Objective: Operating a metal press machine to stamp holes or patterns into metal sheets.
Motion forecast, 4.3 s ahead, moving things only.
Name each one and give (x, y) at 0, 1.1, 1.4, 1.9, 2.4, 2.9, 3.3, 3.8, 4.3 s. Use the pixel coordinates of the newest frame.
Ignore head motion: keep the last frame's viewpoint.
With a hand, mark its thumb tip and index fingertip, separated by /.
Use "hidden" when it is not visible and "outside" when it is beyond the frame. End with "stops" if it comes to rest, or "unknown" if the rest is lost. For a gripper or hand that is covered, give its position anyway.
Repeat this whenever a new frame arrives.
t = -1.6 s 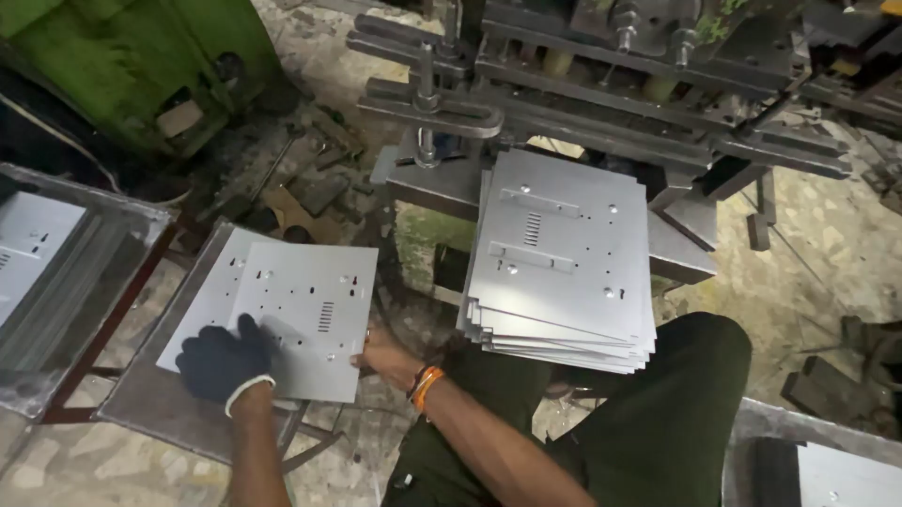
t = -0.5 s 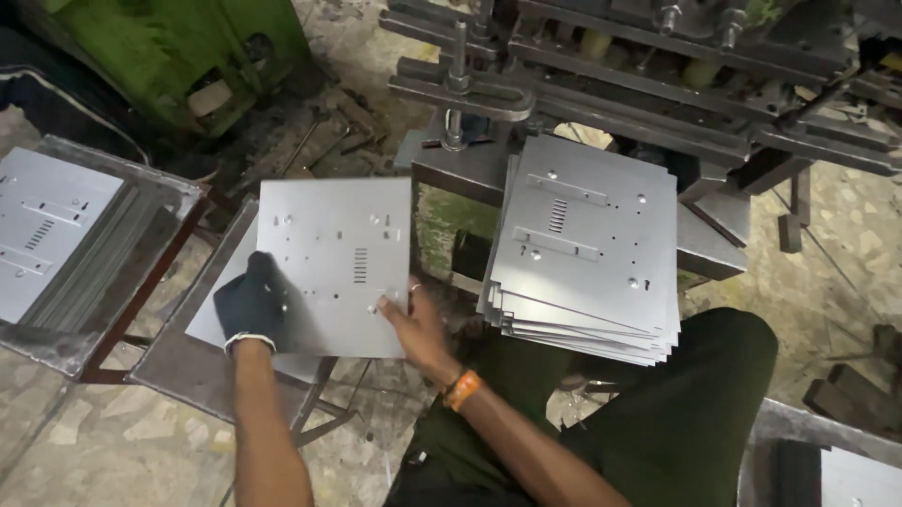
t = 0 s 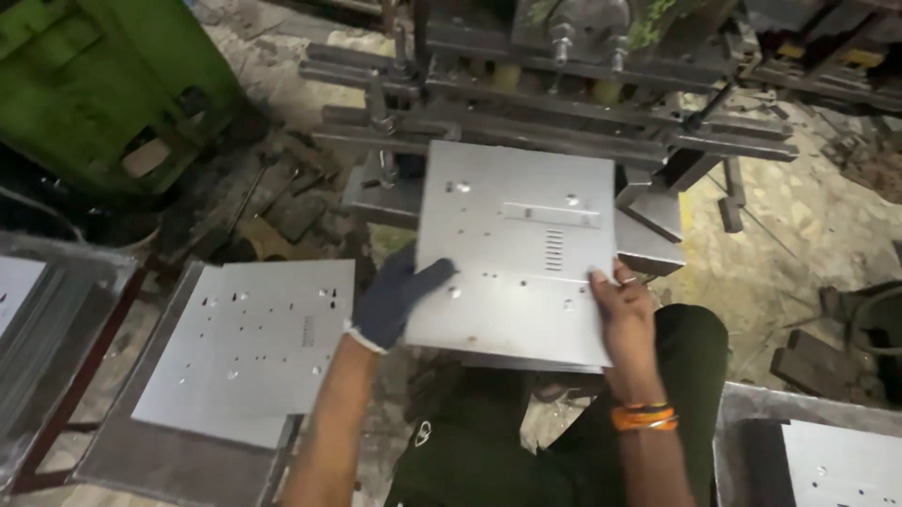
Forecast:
punched metal sheet: (514, 253) (538, 185) (538, 185) (545, 220) (562, 273) (560, 191) (542, 188) stops
left hand: (448, 268)/(455, 251) (468, 168)/(471, 172) (467, 166)/(469, 170) (465, 195)/(473, 177) (506, 252)/(522, 245) (496, 177)/(502, 170) (474, 161)/(479, 154) (432, 161)/(431, 152) (408, 200)/(413, 193)
right hand: (595, 274)/(591, 259) (608, 201)/(601, 193) (609, 199)/(602, 194) (591, 229)/(610, 210) (530, 248)/(549, 192) (629, 203)/(617, 197) (608, 195)/(603, 198) (606, 196)/(601, 192) (607, 200)/(603, 183)

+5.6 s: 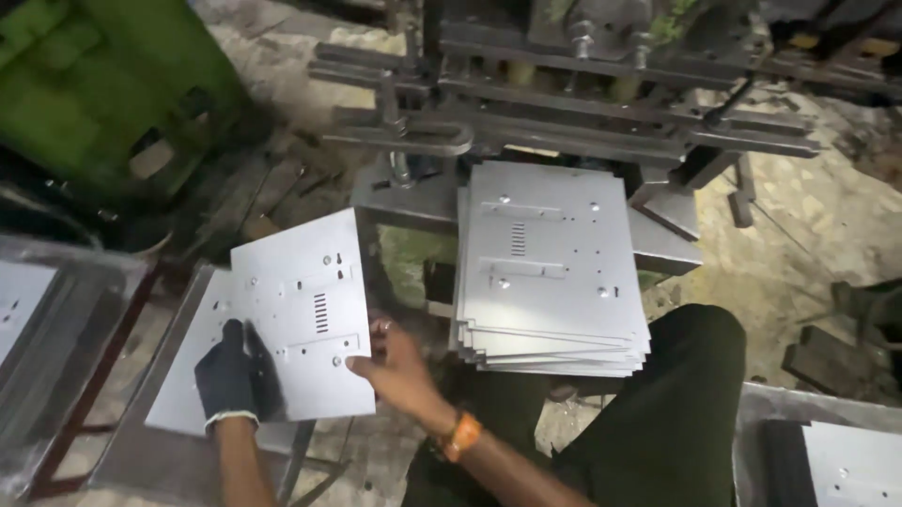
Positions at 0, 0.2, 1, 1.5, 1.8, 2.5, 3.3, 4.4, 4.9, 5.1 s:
punched metal sheet: (302, 318) (410, 283) (569, 181) (573, 186) (583, 209) (598, 240) (565, 185) (575, 228) (563, 251) (573, 247)
left hand: (235, 322)/(251, 348) (338, 296)/(337, 275) (489, 173)/(491, 170) (488, 174)/(492, 178) (497, 190)/(508, 182) (550, 246)/(558, 228) (492, 156)/(498, 150) (490, 219)/(472, 206) (500, 231)/(466, 214) (510, 234)/(469, 205)
right hand: (354, 358)/(361, 336) (473, 312)/(498, 280) (635, 191)/(626, 193) (632, 195)/(629, 196) (617, 228)/(637, 223) (605, 240)/(642, 181) (638, 189)/(639, 184) (634, 229)/(635, 212) (627, 254)/(641, 247) (621, 256)/(630, 243)

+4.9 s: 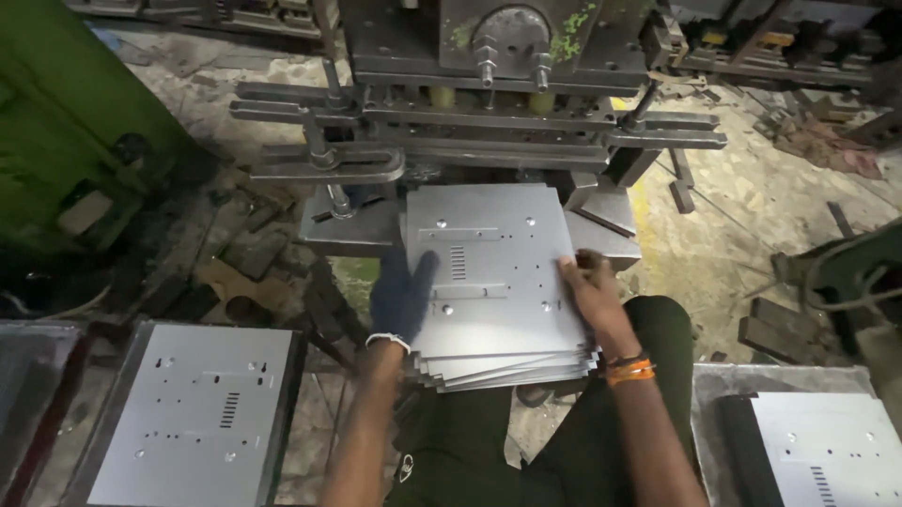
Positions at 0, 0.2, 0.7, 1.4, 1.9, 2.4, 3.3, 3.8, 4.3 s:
bundle of punched metal sheets: hidden hidden (508, 283) (551, 299) (553, 303) (556, 302) (558, 292) (562, 231) (544, 254)
left hand: (432, 257)/(401, 241) (441, 259)/(401, 232) (471, 275)/(414, 223) (525, 283)/(481, 209) (521, 282)/(486, 211) (515, 263)/(490, 206) (511, 205)/(487, 239) (485, 157)/(466, 155) (459, 217)/(444, 206)
right hand: (565, 261)/(580, 252) (555, 266)/(566, 250) (577, 268)/(573, 263) (626, 289)/(600, 286) (622, 295)/(606, 291) (611, 302)/(608, 290) (617, 275)/(617, 267) (625, 232)/(652, 205) (596, 261)/(618, 244)

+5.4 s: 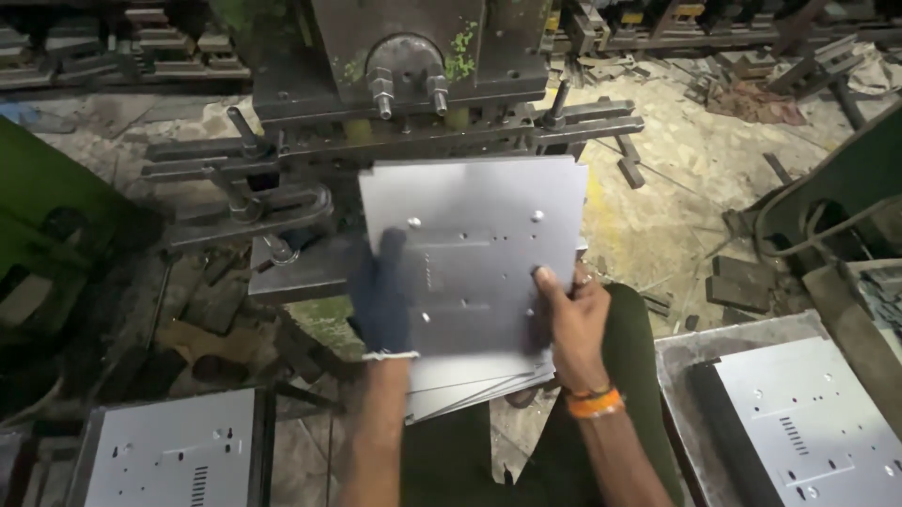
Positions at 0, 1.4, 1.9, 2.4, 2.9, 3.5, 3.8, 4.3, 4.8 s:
bundle of punched metal sheets: (475, 261) (827, 427) (801, 421) (808, 423) (818, 418) stops
bundle of punched metal sheets: (472, 373) (472, 373) (472, 373) (472, 373) (472, 373) (462, 290) (448, 286) (454, 294) (473, 302)
left hand: (393, 236)/(395, 234) (766, 407)/(744, 409) (782, 411)/(766, 408) (784, 407)/(759, 405) (659, 314)/(662, 320) (385, 298)/(354, 285) (401, 299)/(345, 272) (423, 307)/(358, 264) (447, 308)/(394, 255)
right hand: (539, 273)/(541, 266) outside (864, 416)/(899, 422) (873, 419)/outside (698, 310)/(713, 294) (514, 276)/(510, 286) (499, 271)/(501, 251) (507, 286)/(503, 281) (541, 273)/(529, 270)

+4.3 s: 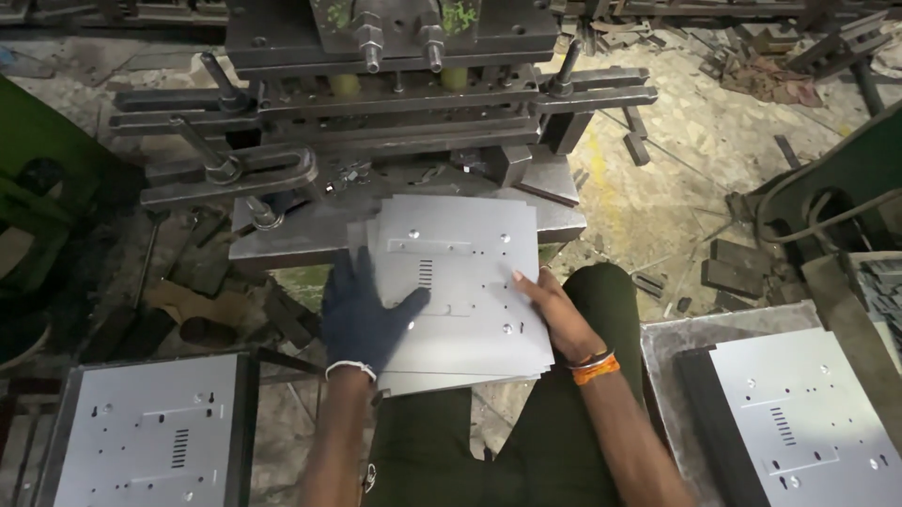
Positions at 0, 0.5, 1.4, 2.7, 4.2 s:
bundle of punched metal sheets: (459, 289) (481, 298) (486, 303) (490, 303) (483, 273)
left hand: (424, 295)/(357, 246) (448, 297)/(395, 238) (419, 261)/(391, 224) (444, 233)/(416, 258) (408, 266)/(391, 246)
right hand: (512, 277)/(507, 270) (548, 265)/(535, 260) (549, 278)/(542, 271) (555, 275)/(561, 271) (550, 268)/(587, 221)

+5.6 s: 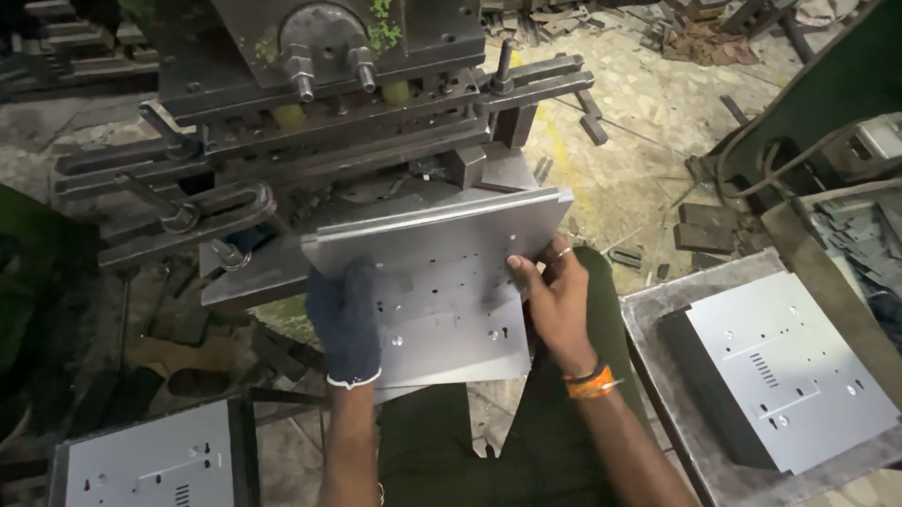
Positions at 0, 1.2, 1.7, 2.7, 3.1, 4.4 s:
bundle of punched metal sheets: (789, 369) (789, 369) (785, 361) (780, 350) (776, 354) hidden
bundle of punched metal sheets: (440, 261) (502, 269) (761, 354) (789, 344) (783, 348) (763, 353)
left hand: (361, 271)/(347, 251) (418, 250)/(428, 251) (711, 348)/(690, 324) (752, 347)/(770, 350) (732, 356)/(731, 358) (415, 273)/(442, 235)
right hand: (518, 257)/(530, 232) (576, 248)/(579, 262) (812, 299)/(820, 336) (817, 322)/(842, 343) (806, 326)/(850, 334) (517, 254)/(531, 227)

